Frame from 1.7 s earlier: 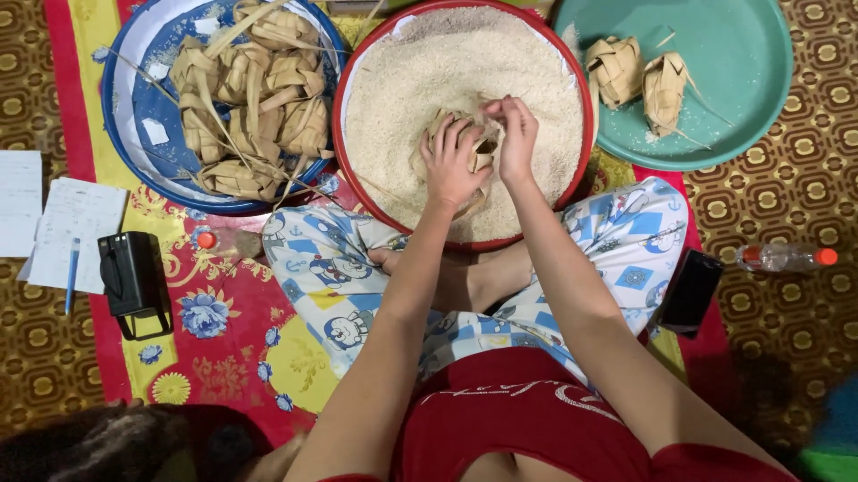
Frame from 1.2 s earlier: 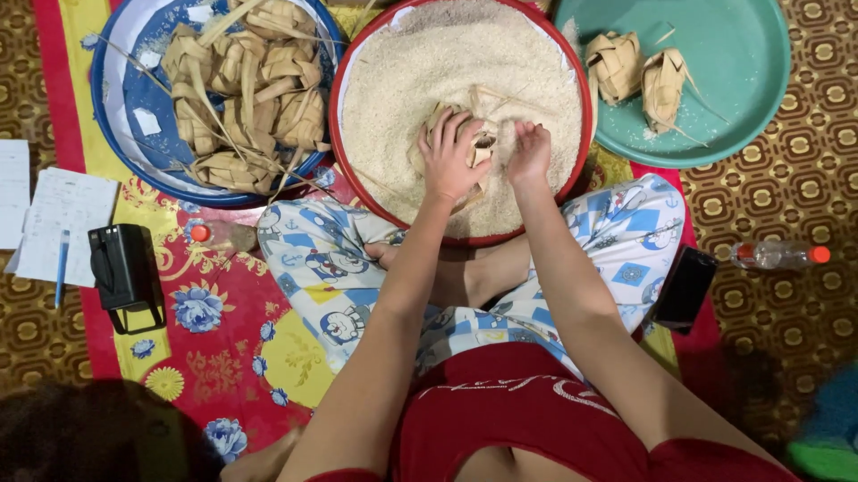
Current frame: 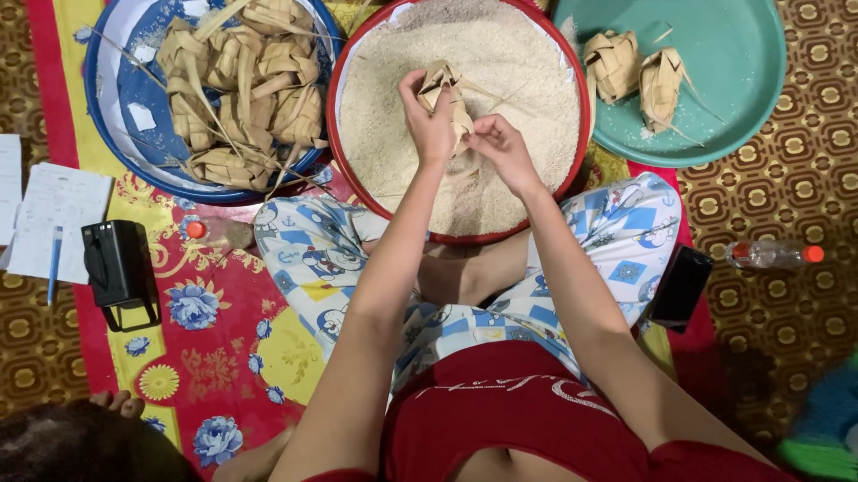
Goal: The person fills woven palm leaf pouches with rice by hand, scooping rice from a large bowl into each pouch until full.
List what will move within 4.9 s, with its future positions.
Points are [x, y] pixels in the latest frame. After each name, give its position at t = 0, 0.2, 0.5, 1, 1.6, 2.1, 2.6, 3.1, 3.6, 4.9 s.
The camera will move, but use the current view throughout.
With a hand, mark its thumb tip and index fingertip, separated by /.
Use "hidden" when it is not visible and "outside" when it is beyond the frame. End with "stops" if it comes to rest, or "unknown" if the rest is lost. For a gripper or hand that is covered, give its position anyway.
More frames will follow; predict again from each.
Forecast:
woven palm leaf pouch: [446, 104] [449, 102] [453, 106] [454, 105] [450, 103] [444, 81] [457, 101] [465, 117] [466, 124] [457, 128]
left hand: [445, 89]/[426, 73] [445, 82]/[419, 87] [458, 89]/[449, 87] [468, 86]/[460, 89] [457, 79]/[448, 87] [458, 59]/[451, 64] [476, 93]/[465, 97] [493, 132]/[485, 124] [507, 143]/[495, 124] [495, 141]/[482, 114]
right hand: [466, 139]/[471, 131] [473, 138]/[478, 127] [475, 140]/[476, 141] [485, 106]/[474, 97] [485, 154]/[481, 139] [454, 143]/[445, 141] [455, 123]/[445, 117] [489, 123]/[469, 106] [498, 130]/[491, 104] [510, 128]/[508, 122]

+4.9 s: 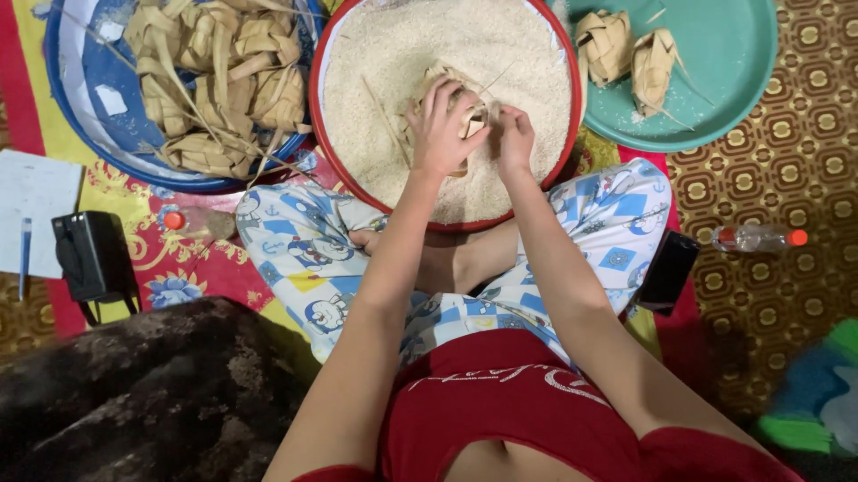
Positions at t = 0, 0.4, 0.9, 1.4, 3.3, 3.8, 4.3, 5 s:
left hand: [489, 129]/[475, 101] [478, 131]/[471, 99] [482, 133]/[472, 103] [474, 127]/[466, 97] [474, 117]/[460, 89] [475, 116]/[461, 89] [476, 115]/[464, 89] [480, 118]/[470, 90]
right hand: [503, 115]/[501, 109] [529, 71]/[518, 83] [527, 97]/[518, 94] [527, 78]/[515, 80] unknown

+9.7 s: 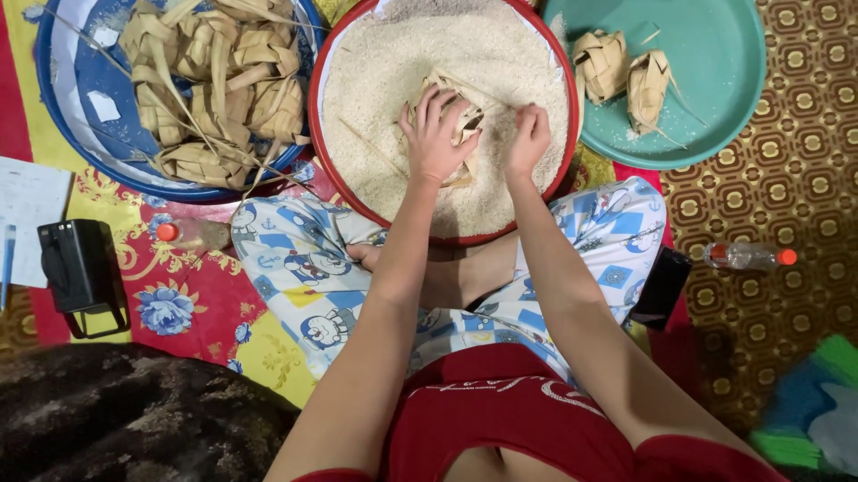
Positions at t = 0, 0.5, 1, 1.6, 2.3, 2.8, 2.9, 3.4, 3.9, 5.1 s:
right hand: [529, 110]/[513, 112] [525, 84]/[506, 90] [523, 99]/[508, 105] [518, 77]/[497, 84] [522, 121]/[513, 124] [499, 75]/[475, 87] [481, 83]/[464, 97] [520, 122]/[509, 123] [502, 72]/[483, 81] [496, 83]/[480, 92]

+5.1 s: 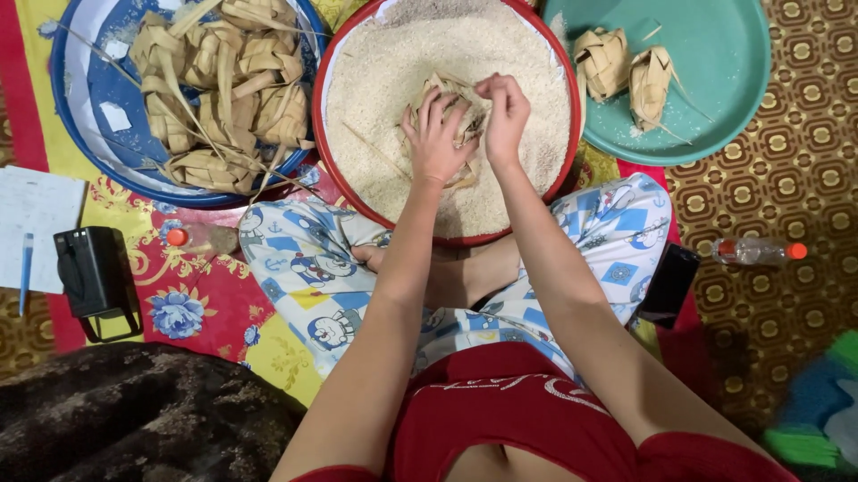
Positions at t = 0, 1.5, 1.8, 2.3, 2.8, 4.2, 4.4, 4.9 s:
left hand: [477, 133]/[465, 103] [470, 115]/[470, 115] [480, 133]/[473, 119] [473, 140]/[469, 115] [479, 134]/[471, 114] stops
right hand: [498, 83]/[482, 92] [505, 120]/[502, 122] [526, 112]/[516, 117] [510, 93]/[493, 98] [528, 115]/[520, 120] [515, 81]/[496, 92] [515, 89]/[497, 92] [534, 117]/[524, 114]

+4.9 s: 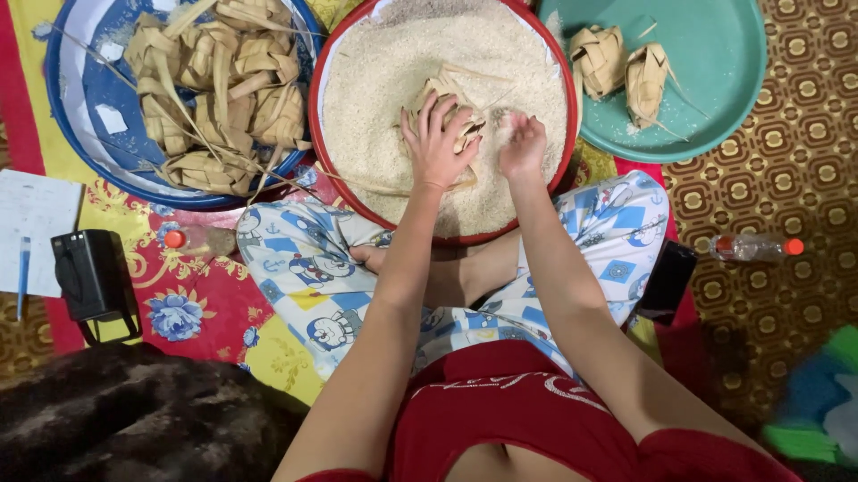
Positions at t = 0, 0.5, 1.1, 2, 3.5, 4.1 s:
right hand: [531, 114]/[521, 111] [494, 81]/[476, 92] [527, 116]/[518, 117] [511, 119]/[505, 120] [524, 95]/[509, 99] [505, 116]/[499, 113]

